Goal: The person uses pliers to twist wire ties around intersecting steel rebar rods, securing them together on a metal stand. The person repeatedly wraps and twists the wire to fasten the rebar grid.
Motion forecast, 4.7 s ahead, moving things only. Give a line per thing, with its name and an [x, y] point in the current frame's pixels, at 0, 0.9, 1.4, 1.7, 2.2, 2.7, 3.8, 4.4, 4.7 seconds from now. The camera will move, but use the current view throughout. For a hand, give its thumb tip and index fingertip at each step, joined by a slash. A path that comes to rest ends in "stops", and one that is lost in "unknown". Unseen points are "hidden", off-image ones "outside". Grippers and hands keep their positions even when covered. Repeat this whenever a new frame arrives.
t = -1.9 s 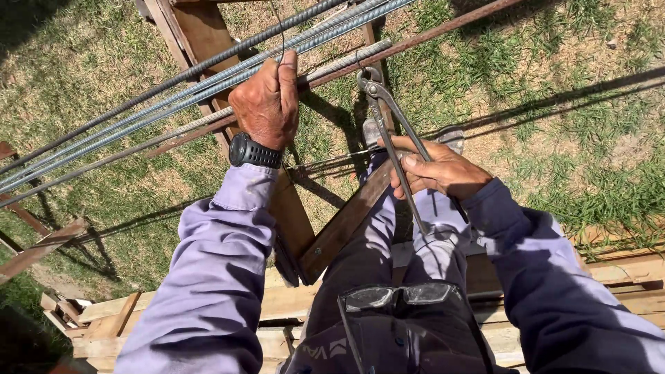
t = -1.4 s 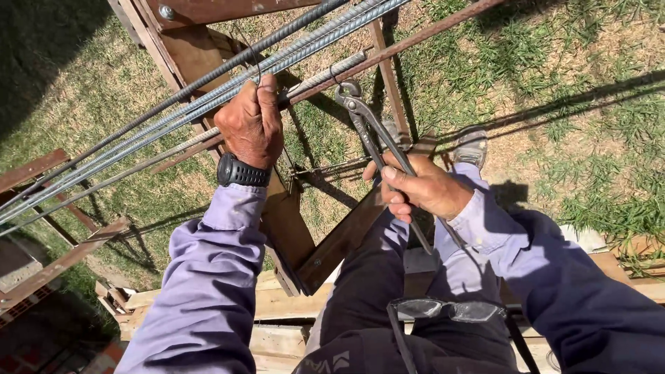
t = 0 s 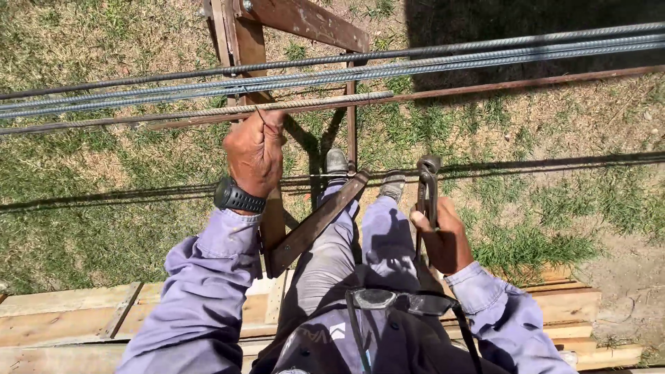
long-handled steel pliers: [427, 203] [365, 322] outside outside [149, 371] [245, 261] [205, 200] [181, 152] [184, 148]
thin tie wire: [260, 116] [335, 366] outside outside [122, 369] [109, 222] [175, 154] [159, 169] [145, 156]
left hand: [267, 106]/[273, 143] outside outside outside outside [98, 218]/[119, 216] [171, 157]/[184, 168] [152, 176]/[167, 176] [124, 157]/[146, 153]
right hand: [417, 213]/[419, 209] [362, 340]/[357, 338] outside outside [124, 372]/[126, 340] [221, 242]/[227, 246] [183, 187]/[190, 193] [163, 158]/[172, 154] [166, 153]/[168, 147]

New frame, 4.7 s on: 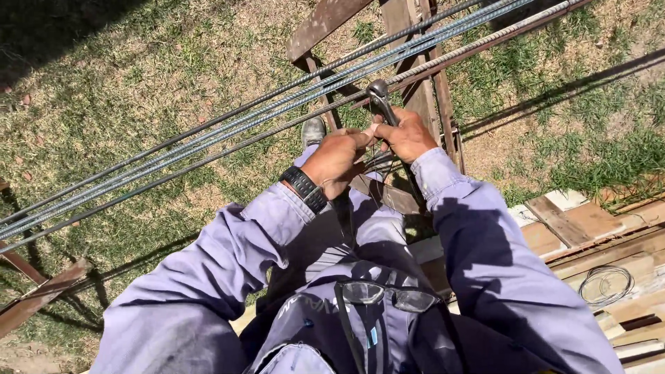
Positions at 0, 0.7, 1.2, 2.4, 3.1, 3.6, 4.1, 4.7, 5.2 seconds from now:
long-handled steel pliers: [392, 119] [407, 122] [402, 123] [390, 110] [389, 104] [374, 106] [370, 96] [443, 112] [406, 167]
thin tie wire: [368, 135] [361, 108] [367, 104] [367, 101] [377, 129] [370, 126] [365, 117] [375, 124] [376, 120]
left hand: [378, 131]/[376, 129] [365, 113]/[355, 84] [365, 87]/[359, 100] [360, 110]/[363, 91] [387, 142]/[389, 138] [374, 142]/[379, 140] [378, 129]/[374, 135] [381, 132]/[383, 129] [379, 131]/[385, 124]
right hand: [374, 130]/[373, 125] [382, 122]/[382, 116] [377, 113]/[375, 112] [367, 110]/[374, 120] [369, 110]/[378, 116] [371, 117]/[385, 115] [370, 109]/[387, 111] [444, 156]/[441, 161] [417, 196]/[404, 180]

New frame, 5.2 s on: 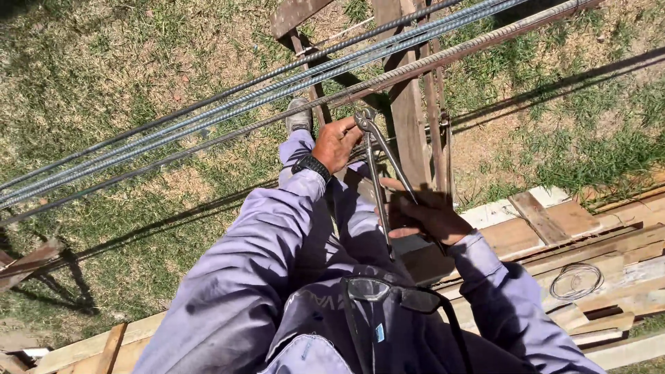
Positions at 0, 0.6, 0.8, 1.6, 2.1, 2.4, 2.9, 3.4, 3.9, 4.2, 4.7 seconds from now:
long-handled steel pliers: [388, 171] [381, 166] [385, 164] [397, 153] [403, 147] [405, 149] [383, 161] [369, 166] [341, 162] [327, 165] [321, 164]
thin tie wire: [359, 114] [353, 114] [356, 115] hidden hidden hidden hidden [384, 144] [376, 136] stops
left hand: [362, 127]/[368, 120] [357, 129]/[368, 125] [364, 130]/[372, 128] [413, 127]/[400, 131] [416, 114]/[397, 125] [407, 107]/[405, 125] [400, 124]/[389, 146] [371, 136]/[370, 155] [372, 142]/[369, 153] [359, 149]/[356, 157] [355, 152]/[347, 157]
right hand: [397, 204]/[385, 184] [391, 195]/[378, 175] [391, 198]/[385, 173] [402, 188]/[404, 181] [410, 177]/[424, 178] [417, 183]/[422, 170] [393, 222]/[406, 188] [360, 211]/[371, 228] [306, 213]/[313, 225] [287, 208]/[292, 220] [280, 199]/[282, 210]

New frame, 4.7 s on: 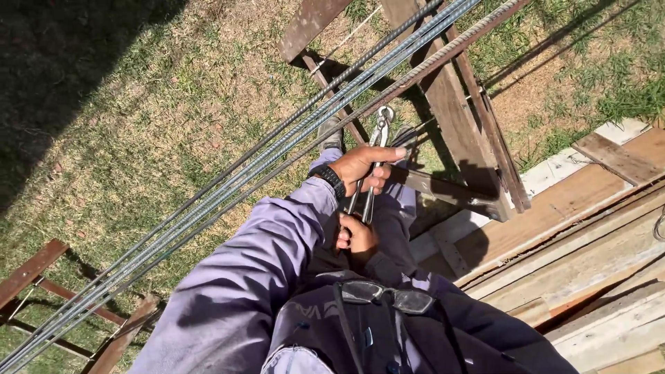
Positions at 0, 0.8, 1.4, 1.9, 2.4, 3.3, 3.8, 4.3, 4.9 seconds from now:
long-handled steel pliers: [370, 171] [393, 159] [411, 165] [412, 156] [415, 167] [441, 157] [471, 183] [448, 228] [511, 330]
thin tie wire: [416, 130] [422, 129] [424, 126] [433, 125] [424, 141] hidden hidden hidden [355, 372]
left hand: [403, 152]/[396, 159] [419, 145]/[408, 152] [431, 139]/[422, 154] [437, 136]/[418, 148] [423, 142]/[421, 166] [460, 138]/[454, 139] [473, 148]/[444, 149] [401, 210]/[404, 203] [353, 373]/[360, 358]
right hand: [338, 215]/[342, 224] [410, 198]/[401, 194] [409, 225]/[419, 229] [433, 202]/[434, 183] [415, 224]/[426, 231] [457, 210]/[480, 195] [473, 254]/[473, 246] [470, 287]/[478, 280] [453, 335]/[452, 315]

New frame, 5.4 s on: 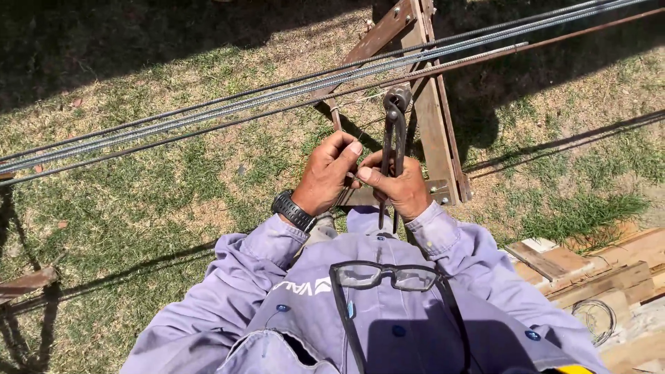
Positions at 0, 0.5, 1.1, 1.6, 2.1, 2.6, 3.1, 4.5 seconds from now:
long-handled steel pliers: [393, 151] [414, 177] [516, 185] [562, 205] [559, 171] [576, 75] [560, 49] [507, 130]
thin tie wire: [359, 151] [348, 199] [481, 199] [535, 205] [531, 174] [512, 101] [519, 72] [451, 88]
left hand: [356, 144]/[359, 149] [328, 166]/[323, 174] [469, 198]/[469, 208] [518, 203]/[509, 207] [515, 166]/[501, 169] [515, 81]/[515, 96] [518, 72]/[522, 80] [450, 94]/[452, 98]
right hand: [360, 170]/[364, 163] [393, 187]/[394, 190] [497, 198]/[495, 196] [558, 221]/[554, 226] [557, 187]/[543, 192] [559, 93]/[540, 90] [540, 56]/[531, 54] [499, 129]/[490, 132]

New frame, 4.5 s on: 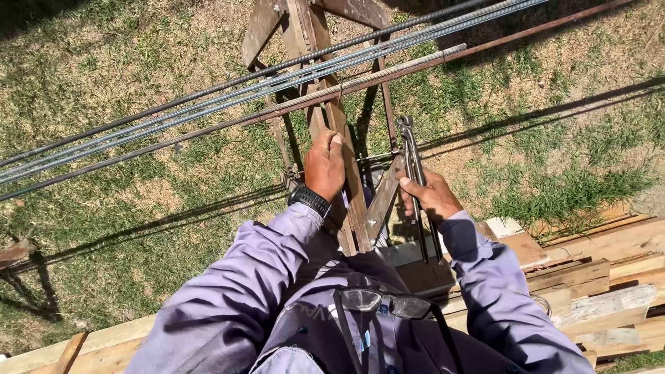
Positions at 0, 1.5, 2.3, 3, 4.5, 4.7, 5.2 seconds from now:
long-handled steel pliers: [416, 179] [381, 155] [399, 151] [390, 163] [385, 161] [388, 156] [388, 165]
thin tie wire: [341, 125] [357, 106] [353, 120] [358, 120] [349, 113] [348, 103] [349, 100]
left hand: [337, 137]/[343, 138] [374, 129]/[384, 133] [355, 142]/[363, 149] [366, 152]/[366, 153] [362, 118]/[362, 124] [389, 105]/[380, 116] [387, 114]/[379, 121]
right hand: [403, 181]/[398, 176] [380, 169]/[378, 163] [394, 157]/[393, 158] [377, 154]/[378, 165] [371, 178]/[382, 170] [386, 173]/[394, 168] [377, 199]/[381, 195]

